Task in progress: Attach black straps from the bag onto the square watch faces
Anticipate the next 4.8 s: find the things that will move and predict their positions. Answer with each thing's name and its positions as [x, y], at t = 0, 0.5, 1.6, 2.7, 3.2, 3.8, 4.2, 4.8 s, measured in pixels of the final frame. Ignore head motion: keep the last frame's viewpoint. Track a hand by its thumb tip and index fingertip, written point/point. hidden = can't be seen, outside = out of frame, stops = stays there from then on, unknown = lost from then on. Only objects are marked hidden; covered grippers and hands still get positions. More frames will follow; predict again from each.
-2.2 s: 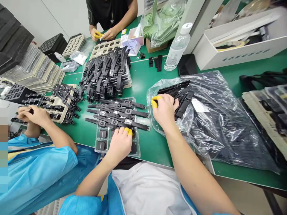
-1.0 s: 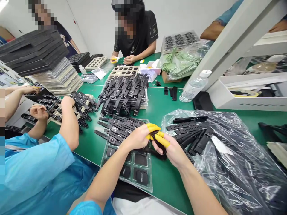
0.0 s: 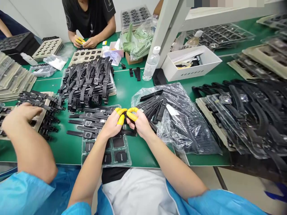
square black watch face: [124, 113] [126, 114] [112, 111] [93, 110] [124, 118] [124, 117] [124, 116] hidden
black buckle strap: [131, 120] [133, 119] [126, 118] [108, 116] hidden hidden hidden hidden
left hand: [122, 116]/[128, 111] [123, 117]/[129, 111] [117, 109]/[113, 107] [99, 104]/[96, 107] [121, 120]/[129, 112] [122, 118]/[129, 111] [122, 118]/[129, 110] [126, 120]/[131, 114]
right hand: [127, 111]/[129, 112] [129, 111]/[130, 111] [124, 114]/[124, 121] unknown

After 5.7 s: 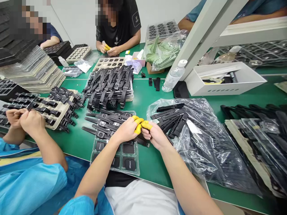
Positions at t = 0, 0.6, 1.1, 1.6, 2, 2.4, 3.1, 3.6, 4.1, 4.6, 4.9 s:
square black watch face: hidden [137, 119] [130, 115] [128, 118] [125, 122] [124, 148] [128, 146] stops
black buckle strap: hidden hidden hidden hidden [114, 125] [134, 169] [141, 152] [141, 155] stops
black perforated strap: [146, 131] [146, 123] [140, 117] [138, 118] [132, 120] [121, 124] [101, 132] [94, 131] stops
square black watch face: hidden hidden hidden hidden hidden hidden hidden hidden hidden [118, 131] [134, 115]
black buckle strap: hidden hidden hidden hidden hidden hidden [162, 115] [156, 115] [164, 115] [163, 116] [162, 118]
left hand: [139, 127]/[145, 121] [136, 122]/[141, 114] [135, 116]/[132, 108] [117, 119]/[120, 115] [104, 126]/[107, 123] [107, 144]/[116, 141] [118, 142]/[121, 142] [113, 141]/[113, 140] [111, 147]/[111, 143] [120, 134]/[121, 127] [137, 118]/[134, 114]
right hand: [140, 123]/[145, 127] [139, 122]/[141, 124] [142, 119]/[141, 118] [146, 116]/[144, 118] [145, 116]/[143, 115] [157, 117]/[151, 111] [157, 120]/[150, 114] [157, 117]/[151, 112] [160, 114]/[158, 110] [159, 113]/[159, 111] [160, 112]/[161, 111]

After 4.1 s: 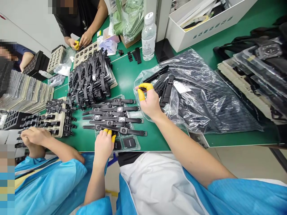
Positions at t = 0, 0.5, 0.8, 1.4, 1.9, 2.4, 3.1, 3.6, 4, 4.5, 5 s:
square black watch face: hidden [104, 122] [115, 102] [121, 105] [126, 106] [126, 107] [126, 107] [127, 108] [127, 108] [127, 108] [122, 107]
black buckle strap: [143, 90] [144, 91] [143, 93] [137, 104] [132, 115] [133, 116] [133, 114] stops
left hand: [111, 137]/[111, 133] [107, 124]/[106, 118] [118, 103]/[116, 101] [124, 104]/[122, 102] [123, 110]/[127, 100] [122, 111]/[128, 101] [125, 111]/[129, 101] [126, 111]/[130, 104] [126, 112]/[130, 105] [126, 112]/[130, 107] [125, 108]/[124, 104]
right hand: [139, 90]/[137, 87] [139, 90]/[139, 87] [139, 89]/[141, 87] [136, 92]/[133, 97] [121, 108]/[127, 110] [121, 108]/[128, 112] [123, 105]/[131, 110] [123, 107]/[130, 110] [123, 106]/[130, 110] [123, 106]/[130, 111] [124, 103]/[129, 108]

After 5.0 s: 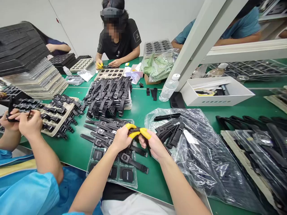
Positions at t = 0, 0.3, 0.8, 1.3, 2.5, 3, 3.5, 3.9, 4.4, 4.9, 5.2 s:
square black watch face: [133, 131] [126, 125] [121, 122] [135, 133] [135, 133] [136, 133] [136, 134] [136, 134] [127, 124] [129, 124] [120, 133]
black buckle strap: [145, 141] [139, 135] [131, 138] hidden hidden hidden hidden hidden hidden hidden [110, 133]
black perforated strap: hidden hidden [136, 130] [140, 144] [142, 144] [141, 142] [140, 144] [140, 143] [136, 131] [153, 131] [147, 135]
left hand: [135, 133]/[136, 128] [130, 125]/[127, 123] [127, 121]/[124, 118] [130, 136]/[140, 128] [134, 135]/[141, 130] [133, 136]/[140, 131] [134, 138]/[139, 133] [133, 137]/[140, 130] [130, 125]/[128, 119] [117, 126]/[120, 121] [99, 135]/[102, 134]
right hand: [141, 129]/[141, 135] [137, 131]/[138, 138] [137, 131]/[140, 134] [134, 135]/[136, 138] [136, 133]/[138, 136] [136, 134]/[138, 136] [135, 135]/[139, 138] [136, 132]/[138, 137] [134, 133]/[134, 133] [137, 128]/[136, 126] [145, 126]/[142, 124]

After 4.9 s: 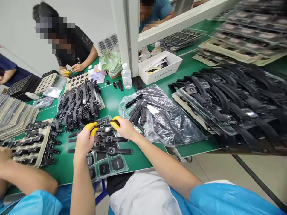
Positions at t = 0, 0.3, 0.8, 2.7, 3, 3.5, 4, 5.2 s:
square black watch face: [103, 124] [99, 135] [98, 159] [101, 157] hidden hidden hidden hidden
black buckle strap: hidden [89, 139] [112, 155] [113, 158] hidden hidden hidden hidden
black perforated strap: [114, 122] [112, 127] hidden [71, 155] [71, 155] [71, 155] hidden hidden
square black watch face: hidden hidden hidden [84, 158] [106, 123] [112, 127] stops
left hand: [95, 130]/[96, 124] [82, 145]/[86, 143] [88, 163]/[94, 162] [86, 160]/[88, 154] [107, 128]/[106, 123] [110, 131]/[114, 122] [110, 131]/[114, 123] [113, 133]/[116, 128]
right hand: [111, 123]/[111, 122] [118, 119]/[116, 118] [131, 116]/[127, 111] unknown

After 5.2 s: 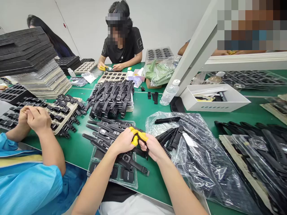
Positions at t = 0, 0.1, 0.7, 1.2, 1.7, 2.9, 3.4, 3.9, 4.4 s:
square black watch face: [136, 133] [136, 133] [136, 133] [124, 125] [132, 129] [136, 132] stops
black buckle strap: [144, 145] [144, 146] [143, 144] [136, 133] [133, 143] [135, 145] stops
left hand: [134, 139]/[140, 135] [134, 138]/[140, 134] [134, 137]/[140, 134] [127, 124]/[125, 122] [133, 131]/[136, 124] [130, 135]/[141, 128] [131, 135]/[142, 127] stops

